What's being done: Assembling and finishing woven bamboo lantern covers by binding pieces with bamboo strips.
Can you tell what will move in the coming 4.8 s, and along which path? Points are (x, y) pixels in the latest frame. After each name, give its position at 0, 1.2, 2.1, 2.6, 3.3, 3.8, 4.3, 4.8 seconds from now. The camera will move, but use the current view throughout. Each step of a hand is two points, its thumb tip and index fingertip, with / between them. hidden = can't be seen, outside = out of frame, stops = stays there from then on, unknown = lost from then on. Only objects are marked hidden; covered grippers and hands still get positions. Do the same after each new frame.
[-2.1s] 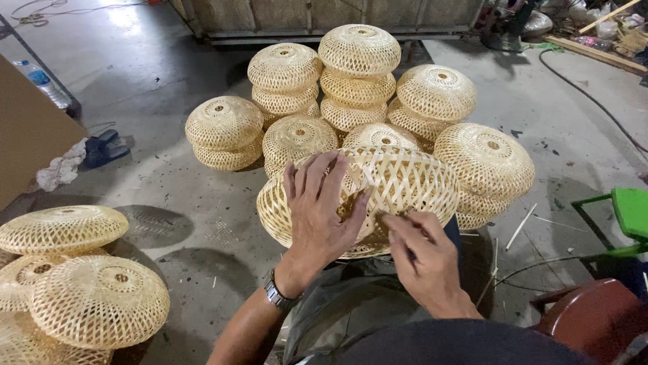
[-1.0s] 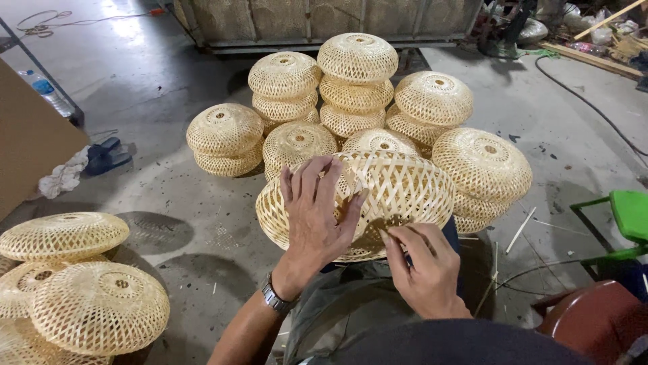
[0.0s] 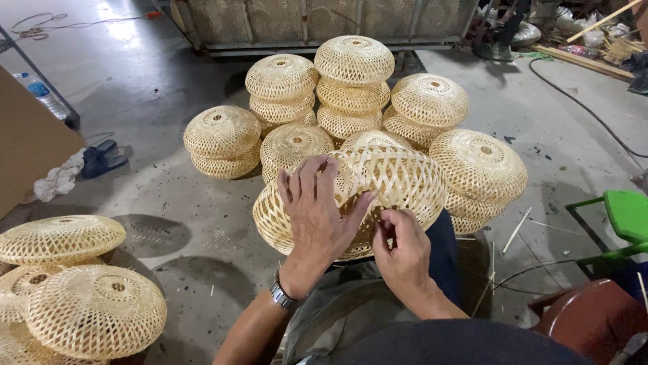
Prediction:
thin bamboo strip: (380, 216) (376, 212) (392, 230) (384, 234) stops
left hand: (370, 195)/(336, 161) (368, 198)/(343, 164) (364, 191)/(338, 163) (369, 205)/(345, 179) (359, 214)/(343, 168) (358, 214)/(342, 168) (357, 213)/(340, 168) (361, 216)/(341, 165)
right hand: (377, 225)/(384, 215) (373, 222)/(380, 210) (393, 235)/(405, 226) (390, 243)/(383, 246) (390, 246)/(384, 250) (386, 249)/(381, 252) (384, 248)/(374, 245) (383, 245)/(377, 244)

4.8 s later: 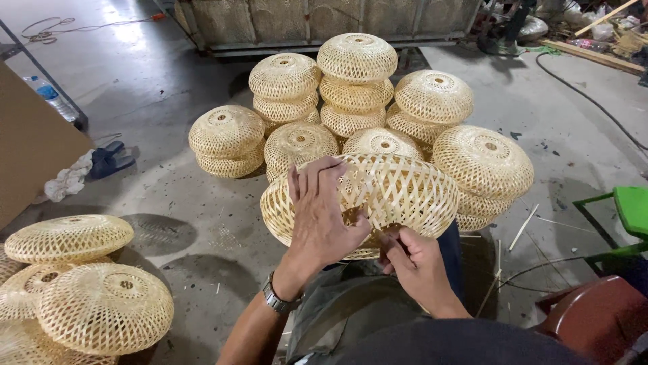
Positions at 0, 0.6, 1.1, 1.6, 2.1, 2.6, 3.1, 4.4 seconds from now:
thin bamboo strip: (382, 233) (375, 214) (376, 224) (376, 225) (374, 226) (375, 228) (387, 248) (377, 234)
left hand: (362, 215)/(342, 164) (363, 218)/(344, 166) (357, 221)/(341, 169) (354, 216)/(344, 182) (353, 220)/(347, 177) (364, 207)/(346, 170) (353, 198)/(343, 163) (362, 204)/(350, 160)
right hand: (385, 244)/(379, 243) (391, 239)/(377, 213) (384, 246)/(381, 231) (382, 245)/(379, 231) (381, 246)/(376, 234) (374, 245)/(372, 229) (390, 250)/(397, 240) (379, 238)/(374, 251)

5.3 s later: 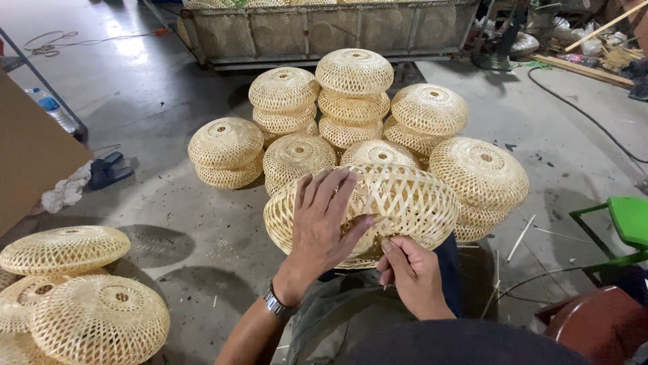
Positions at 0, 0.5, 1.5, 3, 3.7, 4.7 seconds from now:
thin bamboo strip: (383, 241) (386, 244) (382, 248) (381, 247) (379, 246) (372, 214)
left hand: (375, 219)/(352, 176) (376, 224)/(343, 176) (369, 231)/(358, 205) (369, 232)/(360, 205) (375, 232)/(347, 182) (359, 221)/(362, 189)
right hand: (387, 246)/(379, 255) (388, 248)/(380, 253) (385, 254)/(381, 270) (383, 253)/(377, 263) (381, 254)/(376, 262) (377, 222)/(380, 206)

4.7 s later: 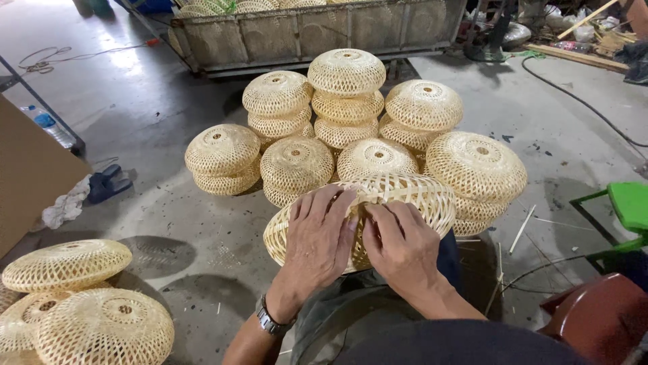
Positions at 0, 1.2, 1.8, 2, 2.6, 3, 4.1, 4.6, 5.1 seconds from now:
thin bamboo strip: (363, 213) (374, 246) (374, 243) (378, 246) (380, 246) (366, 214) (367, 256) (376, 249) (378, 242)
left hand: (351, 220)/(351, 189) (351, 193)/(343, 174) (349, 197)/(340, 174) (345, 203)/(338, 173) (348, 206)/(340, 177) (349, 203)/(350, 179) (348, 202)/(339, 180) (354, 194)/(344, 182) (358, 199)/(348, 180)
right hand: (369, 221)/(370, 204) (379, 252)/(384, 249) (376, 250)/(381, 245) (380, 252)/(385, 249) (381, 251)/(385, 248) (369, 220)/(373, 209) (376, 260)/(390, 250) (378, 253)/(378, 248) (380, 246)/(383, 247)

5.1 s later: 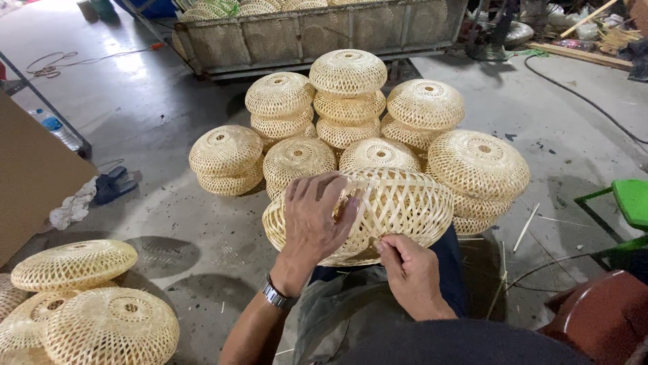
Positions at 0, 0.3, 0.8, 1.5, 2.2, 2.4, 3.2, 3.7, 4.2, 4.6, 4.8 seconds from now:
thin bamboo strip: (376, 241) (380, 241) (384, 241) (381, 238) (381, 238) (382, 238) (382, 234) (379, 237) (376, 238) (385, 250) (384, 254)
left hand: (354, 198)/(344, 179) (356, 201)/(346, 179) (347, 206)/(344, 183) (347, 203)/(342, 176) (345, 204)/(338, 176) (347, 205)/(340, 177) (349, 201)/(339, 175) (346, 198)/(335, 176) (345, 196)/(335, 176) (342, 201)/(332, 181) (331, 202)/(333, 191)
right hand: (378, 245)/(381, 246) (380, 246)/(382, 246) (381, 251)/(386, 253) (380, 246)/(382, 248) (380, 247)/(383, 250) (380, 246)/(382, 249) (378, 244)/(379, 248) (378, 247)/(377, 252) (379, 245)/(379, 247) (392, 237)/(402, 232) (396, 233)/(413, 189)

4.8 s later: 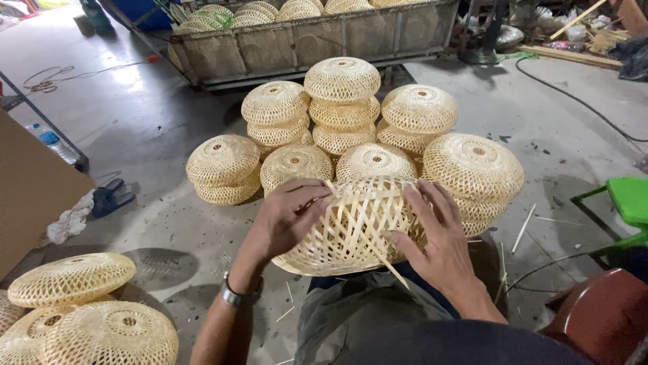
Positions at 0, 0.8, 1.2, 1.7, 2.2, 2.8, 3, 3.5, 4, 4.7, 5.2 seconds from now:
woven bamboo lantern cover: (354, 225) (343, 215) stops
thin bamboo strip: (382, 258) (409, 245) (408, 236) (398, 234) (398, 234) (396, 230) (396, 230) (401, 234) (402, 232) (402, 238) (403, 238)
left hand: (327, 207)/(329, 196) (340, 193)/(329, 169) (336, 196)/(321, 170) (335, 200)/(323, 175) (334, 204)/(319, 170) (334, 208)/(314, 177) (336, 209)/(317, 176) (336, 212)/(318, 177) (332, 203)/(313, 174) (332, 212)/(318, 177) (333, 211)/(320, 177)
right hand: (393, 236)/(408, 193) (391, 246)/(399, 221) (359, 271)/(365, 222) (348, 288)/(356, 222) (354, 286)/(352, 226) (363, 234)/(369, 224) (361, 232)/(369, 225) (365, 234)/(371, 228) (369, 245)/(373, 233) (362, 244)/(366, 229) (362, 245)/(366, 231)

